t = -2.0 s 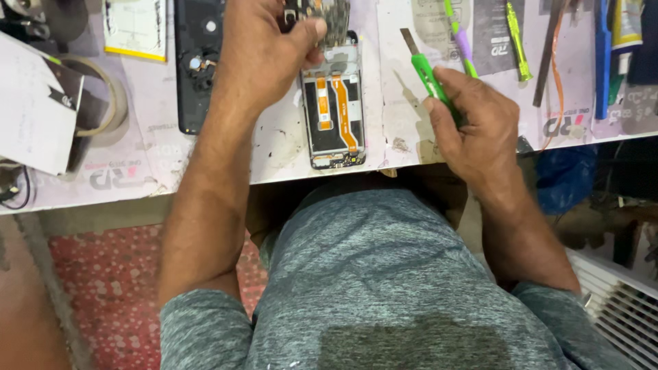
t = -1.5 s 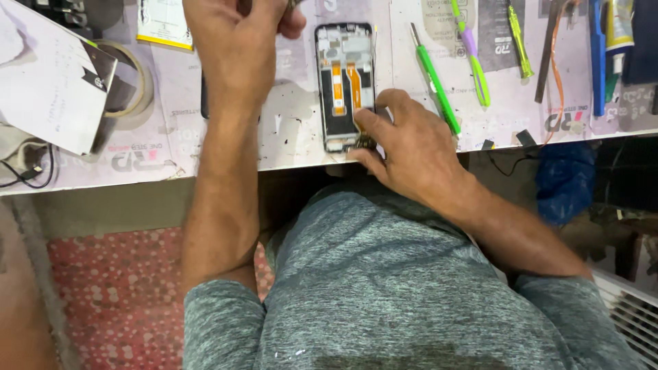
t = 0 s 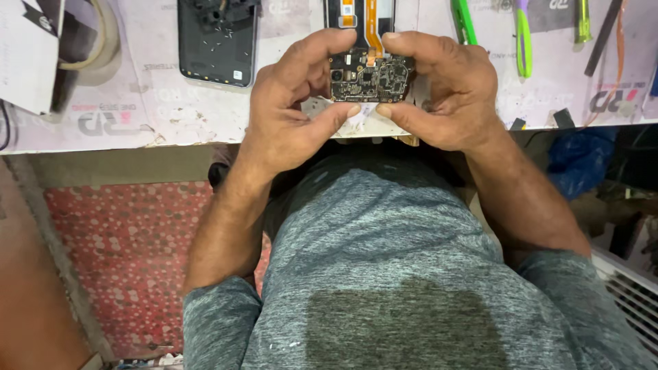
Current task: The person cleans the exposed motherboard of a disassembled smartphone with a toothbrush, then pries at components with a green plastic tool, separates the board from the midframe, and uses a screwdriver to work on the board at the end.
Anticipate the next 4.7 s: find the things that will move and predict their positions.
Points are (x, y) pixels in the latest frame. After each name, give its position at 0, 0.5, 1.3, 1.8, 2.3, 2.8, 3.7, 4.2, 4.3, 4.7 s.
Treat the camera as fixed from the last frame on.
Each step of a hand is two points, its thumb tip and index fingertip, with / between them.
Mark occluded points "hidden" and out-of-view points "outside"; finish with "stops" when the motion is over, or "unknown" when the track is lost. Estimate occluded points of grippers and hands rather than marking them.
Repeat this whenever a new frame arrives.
black smartphone motherboard: (370, 77) (337, 79) (311, 75) (339, 26) (280, 80) (291, 77) (297, 71) (309, 59) (310, 59) (311, 46)
left hand: (358, 108)/(343, 35) (344, 121)/(309, 39) (325, 114)/(296, 38) (335, 107)/outside (228, 75)/(288, 14) (211, 58)/(326, 30) (227, 42)/(310, 37) (261, 57)/(310, 36) (270, 62)/(310, 37) (272, 53)/(312, 38)
right hand: (381, 105)/(389, 39) (359, 114)/(355, 37) (334, 109)/(324, 33) (352, 67)/outside (310, 98)/(287, 37) (313, 105)/(309, 36) (319, 97)/(310, 30) (320, 89)/(315, 17) (321, 89)/(317, 17) (330, 80)/(340, 11)

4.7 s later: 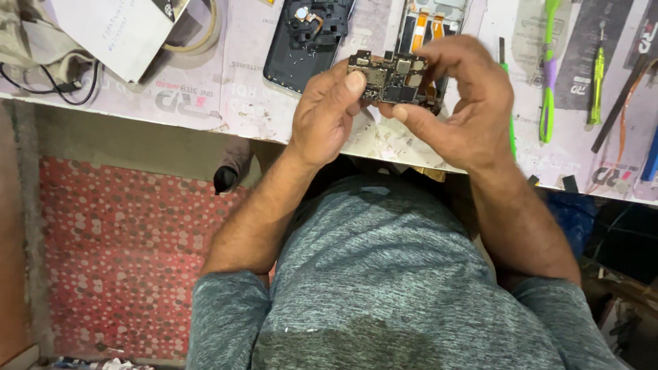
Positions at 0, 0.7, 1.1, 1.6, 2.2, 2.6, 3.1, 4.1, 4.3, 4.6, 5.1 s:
black smartphone motherboard: (387, 78) (393, 81) (392, 86) (409, 85) (412, 85) (411, 88) (410, 89) (412, 86) (410, 85) (407, 79) (406, 79)
left hand: (354, 77)/(386, 72) (358, 75)/(395, 71) (344, 70)/(388, 81) (366, 104)/(395, 75) (369, 102)/(397, 79) (375, 97)/(397, 80) (375, 97)/(395, 82) (377, 96)/(394, 82) (379, 93)/(396, 79) (382, 93)/(394, 75) (382, 93)/(393, 73)
right hand: (395, 108)/(419, 57) (401, 124)/(434, 47) (398, 114)/(425, 59) (409, 107)/(440, 55) (411, 109)/(444, 60) (409, 111)/(443, 63) (410, 113)/(443, 65) (405, 110)/(447, 45) (397, 110)/(433, 45) (395, 106)/(417, 49) (398, 99)/(418, 47)

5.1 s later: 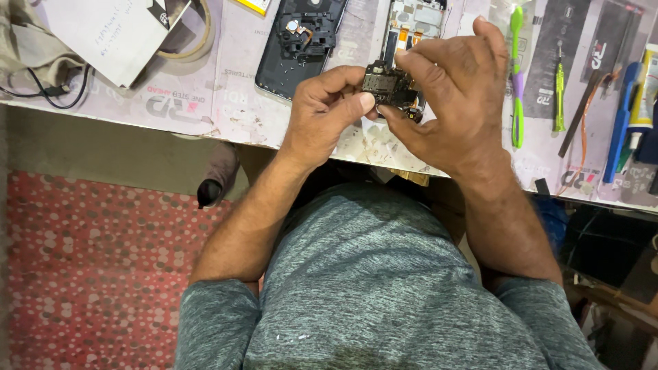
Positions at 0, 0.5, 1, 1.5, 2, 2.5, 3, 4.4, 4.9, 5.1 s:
black smartphone motherboard: (391, 86) (388, 96) (398, 98) (408, 100) (410, 114) (408, 116) (403, 110) (415, 107) (402, 89) (401, 88)
yellow-green precision screwdriver: (559, 92) (559, 92) (559, 92) (559, 92) (559, 92) (559, 92) (559, 92) (483, 102) (468, 92) (465, 94)
left hand: (369, 99)/(379, 82) (363, 94)/(388, 72) (380, 100)/(386, 61) (397, 127)/(389, 68) (396, 141)/(392, 79) (395, 143)/(396, 82) (393, 138)/(391, 79) (399, 136)/(396, 67) (393, 116)/(401, 97) (392, 114)/(400, 97)
right hand: (384, 105)/(401, 56) (380, 132)/(434, 43) (396, 141)/(440, 53) (423, 118)/(419, 99) (426, 134)/(433, 91) (567, 115)/(578, 101) (555, 94)/(580, 66) (440, 104)/(465, 90) (429, 94)/(460, 76) (424, 94)/(457, 77)

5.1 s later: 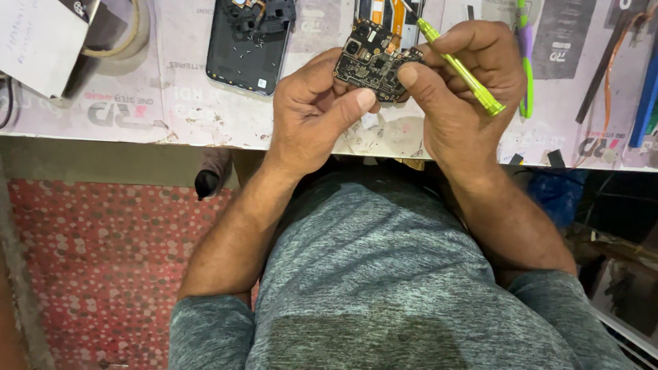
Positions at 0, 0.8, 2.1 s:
black smartphone motherboard: (377, 64) (352, 50) (367, 58)
yellow-green precision screwdriver: (458, 64) (476, 111) (427, 124)
left hand: (368, 98)/(377, 76) (344, 77)/(355, 67) (352, 88)/(365, 68)
right hand: (407, 68)/(446, 42) (474, 128)/(466, 82) (409, 119)/(420, 103)

